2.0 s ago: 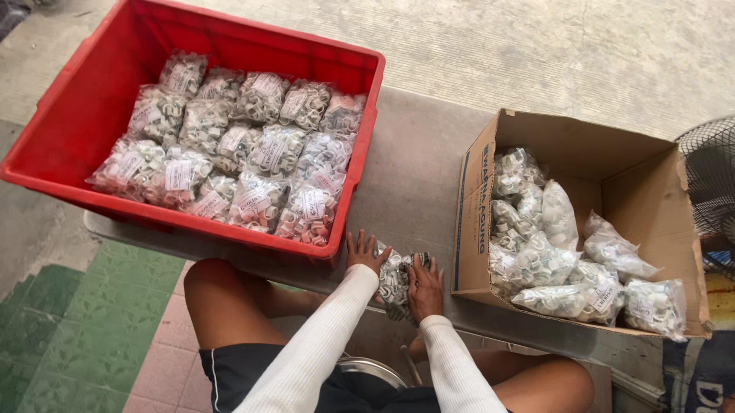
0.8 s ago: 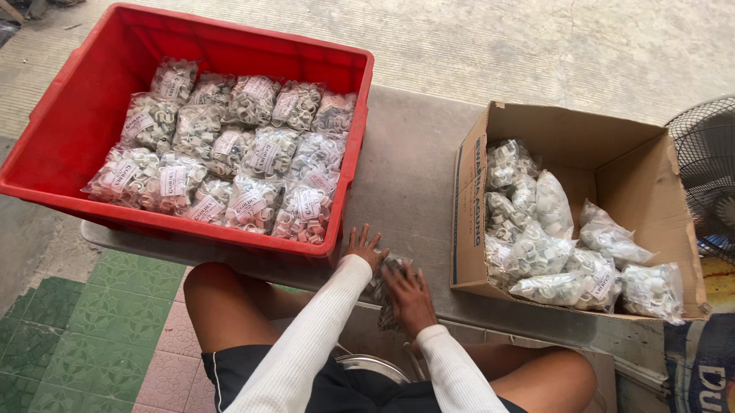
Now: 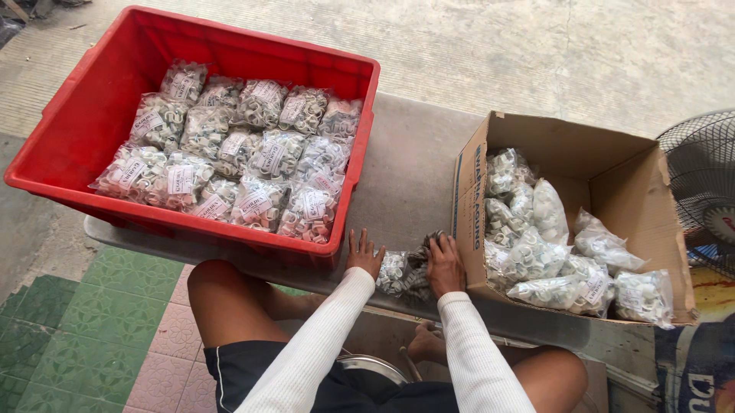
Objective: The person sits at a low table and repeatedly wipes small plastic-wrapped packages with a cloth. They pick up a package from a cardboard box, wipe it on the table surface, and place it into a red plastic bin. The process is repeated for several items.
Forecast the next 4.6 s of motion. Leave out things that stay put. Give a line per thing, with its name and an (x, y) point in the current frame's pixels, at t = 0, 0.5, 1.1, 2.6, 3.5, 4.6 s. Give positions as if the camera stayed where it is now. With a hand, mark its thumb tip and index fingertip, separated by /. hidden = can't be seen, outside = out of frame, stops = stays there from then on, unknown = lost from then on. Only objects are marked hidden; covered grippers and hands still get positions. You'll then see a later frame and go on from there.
dark striped cloth: (425, 266) (416, 237) stops
clear bag of white clips: (395, 273) (397, 272) (384, 268) (401, 234) (281, 117) (234, 136)
left hand: (377, 259)/(385, 250) (391, 289)/(384, 258) (374, 261)/(376, 241) (381, 239)/(410, 202) (271, 156)/(281, 87) (219, 142)/(240, 125)
right hand: (428, 250)/(430, 241) (413, 267)/(417, 279) (401, 279)/(397, 265) (406, 268)/(417, 209) (285, 159)/(292, 89) (244, 160)/(251, 123)

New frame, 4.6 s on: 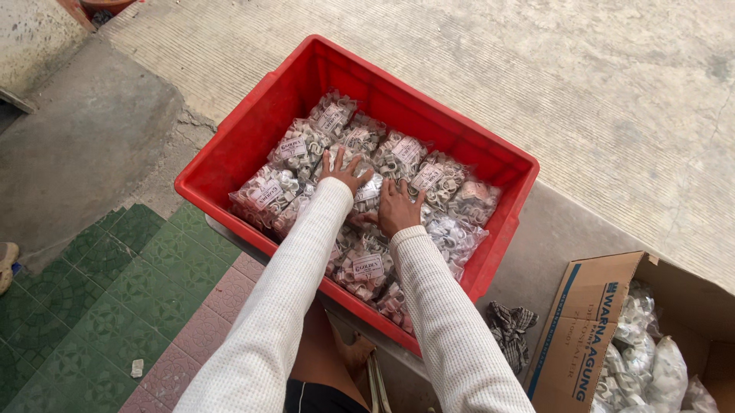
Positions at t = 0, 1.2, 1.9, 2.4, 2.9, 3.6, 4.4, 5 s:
clear bag of white clips: outside outside outside outside outside outside (520, 411) (467, 360)
left hand: (349, 189)/(372, 174) (375, 230)/(383, 222) (487, 283)/(503, 274) (616, 403)/(620, 388) (630, 404)/(624, 392) outside/(635, 408) (500, 402)/(506, 372) (451, 336)/(456, 336)
right hand: (369, 216)/(386, 180) (381, 262)/(387, 230) (492, 300)/(497, 285) outside/(639, 400) outside outside outside/(513, 388) (465, 376)/(479, 365)

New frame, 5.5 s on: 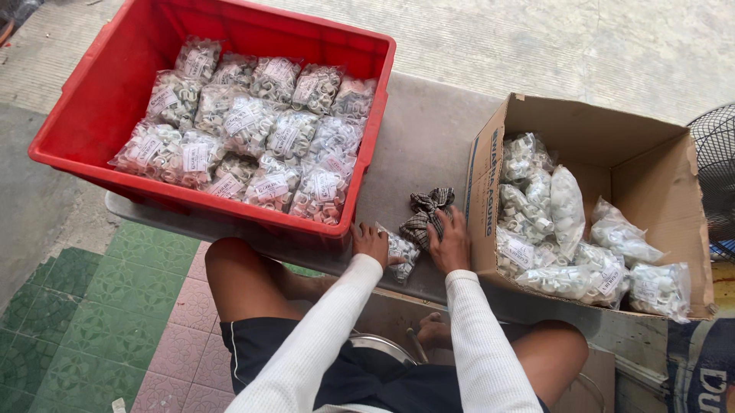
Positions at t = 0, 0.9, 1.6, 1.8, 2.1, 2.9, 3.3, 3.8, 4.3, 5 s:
dark striped cloth: (428, 216) (397, 255) (390, 251) (400, 233) (415, 248) (396, 269) (400, 250) (404, 250) (420, 253) (423, 257)
left hand: (403, 261)/(382, 236) (383, 251)/(386, 231) (377, 244)/(385, 235) (380, 242)/(387, 233) (383, 239)/(389, 231) (381, 236)/(386, 231) (378, 238)/(386, 230) (381, 240)/(390, 231) (395, 244)/(402, 237) (396, 242)/(405, 234)
right hand: (430, 226)/(436, 212) (400, 281)/(396, 268) (391, 277)/(382, 254) (407, 250)/(406, 233) (420, 255)/(428, 236) (391, 287)/(391, 260) (395, 257)/(396, 240) (395, 259)/(403, 246) (407, 262)/(403, 244) (417, 253)/(419, 240)

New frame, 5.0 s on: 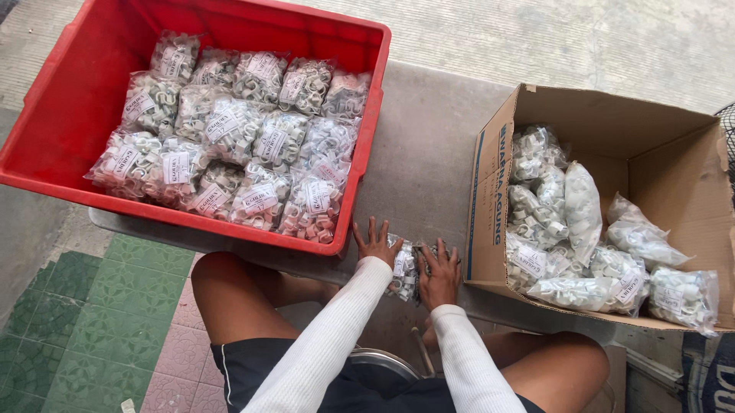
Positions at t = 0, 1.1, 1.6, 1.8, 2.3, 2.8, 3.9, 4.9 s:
dark striped cloth: (426, 266) (426, 276) (427, 282) (429, 277) (412, 281) (426, 269) (408, 281) (421, 262)
right hand: (419, 261)/(421, 246) (402, 291)/(394, 270) (413, 285)/(413, 271) (421, 279)/(427, 261) (415, 301)/(394, 276) (418, 274)/(412, 256) (396, 298)/(389, 280) (418, 277)/(407, 251)

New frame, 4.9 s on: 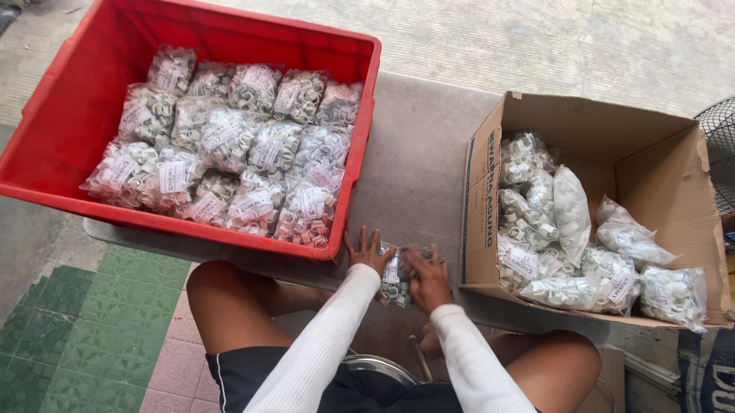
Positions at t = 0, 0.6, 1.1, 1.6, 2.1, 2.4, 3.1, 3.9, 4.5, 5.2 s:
dark striped cloth: (417, 267) (404, 287) (414, 279) (426, 268) (415, 274) (417, 275) (411, 282) (410, 296) (412, 285) (414, 272)
left hand: (392, 269)/(398, 251) (384, 268)/(393, 250) (384, 266)/(395, 252) (391, 264)/(402, 253) (394, 265)/(401, 254) (394, 264)/(401, 253) (386, 292)/(393, 247) (383, 266)/(394, 246) (383, 262)/(394, 248) (380, 260)/(393, 245)
right hand: (414, 282)/(402, 257) (398, 309)/(381, 286) (408, 294)/(397, 266) (418, 264)/(420, 249) (410, 273)/(409, 257) (411, 273)/(411, 258) (408, 297)/(397, 266) (398, 304)/(396, 275) (412, 263)/(419, 243) (405, 266)/(419, 247)

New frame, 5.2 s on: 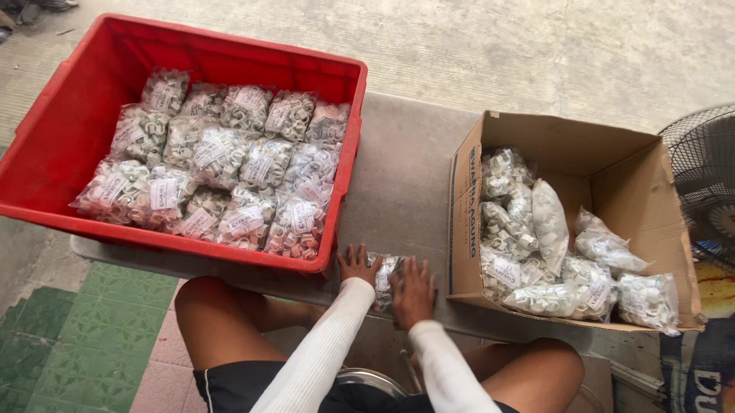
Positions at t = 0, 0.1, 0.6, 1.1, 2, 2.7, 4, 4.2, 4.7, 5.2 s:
dark striped cloth: (402, 285) (403, 306) (402, 297) (414, 300) (395, 305) (393, 306) (389, 308) (389, 308) (386, 311) (379, 315)
left hand: (369, 273)/(381, 258) (369, 270)/(382, 257) (376, 276)/(388, 266) (372, 276)/(380, 266) (380, 266)/(373, 246) (370, 267)/(377, 259) (380, 264)/(368, 247) (376, 267)/(378, 260) stops
right hand: (393, 279)/(406, 260) (369, 317)/(387, 277) (387, 324)/(412, 276) (416, 289)/(424, 267) (399, 282)/(405, 265) (398, 282)/(398, 261) (395, 307)/(390, 272) (397, 305)/(388, 269) (391, 313)/(397, 280) (381, 310)/(384, 282)

